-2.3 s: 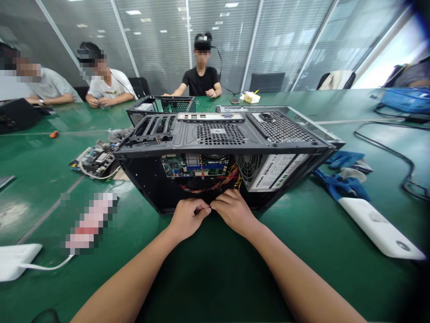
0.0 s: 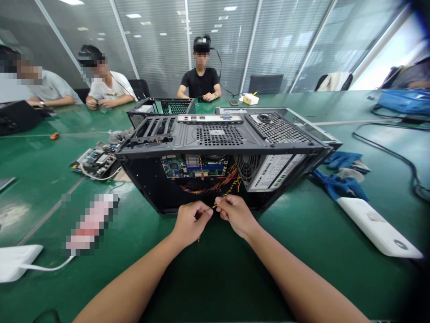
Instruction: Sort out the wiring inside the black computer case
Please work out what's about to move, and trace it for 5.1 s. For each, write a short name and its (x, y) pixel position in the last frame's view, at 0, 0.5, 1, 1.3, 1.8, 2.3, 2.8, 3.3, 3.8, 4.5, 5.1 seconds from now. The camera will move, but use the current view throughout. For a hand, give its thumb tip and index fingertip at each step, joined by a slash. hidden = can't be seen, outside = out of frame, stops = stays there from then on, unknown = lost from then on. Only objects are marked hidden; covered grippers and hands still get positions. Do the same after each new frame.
left hand: (211, 210)/(210, 217) (216, 214)/(211, 218) (215, 212)/(211, 217) (214, 214)/(210, 217) (215, 212)/(211, 215) (213, 213)/(211, 212) (216, 212)/(214, 216) (223, 217)/(216, 220) (219, 218)/(215, 218) stops

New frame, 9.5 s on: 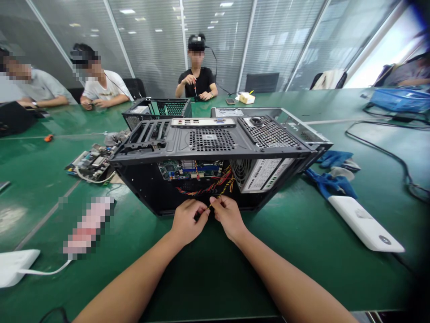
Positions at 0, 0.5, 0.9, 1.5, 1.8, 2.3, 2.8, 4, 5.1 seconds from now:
yellow and black twisted power cable: (210, 206) (211, 207) (212, 204) (212, 205) (212, 204) (215, 204) (216, 204) (217, 199) (217, 198)
left hand: (207, 210)/(206, 213) (207, 208)/(207, 214) (207, 207)/(207, 214) (211, 207)/(210, 212) (209, 206)/(210, 212) (208, 207)/(212, 211) (215, 209)/(212, 210) (212, 203)/(212, 204) (216, 200)/(216, 201)
right hand: (210, 197)/(217, 208) (210, 198)/(217, 210) (213, 194)/(219, 207) (210, 197)/(218, 209) (211, 196)/(219, 208) (216, 191)/(222, 202) (216, 193)/(222, 204) (216, 190)/(226, 202) (217, 190)/(226, 202)

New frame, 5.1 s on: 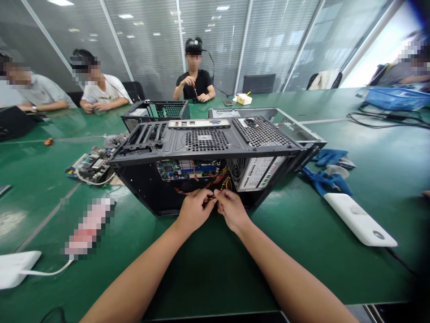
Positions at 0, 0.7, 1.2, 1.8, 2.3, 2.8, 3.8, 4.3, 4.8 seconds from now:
right hand: (214, 189)/(223, 201) (221, 185)/(223, 194) (229, 185)/(232, 186) (231, 184)/(235, 184) (214, 186)/(218, 193) (213, 187)/(220, 196) (215, 185)/(222, 194) (214, 186)/(222, 192) (219, 181)/(222, 189)

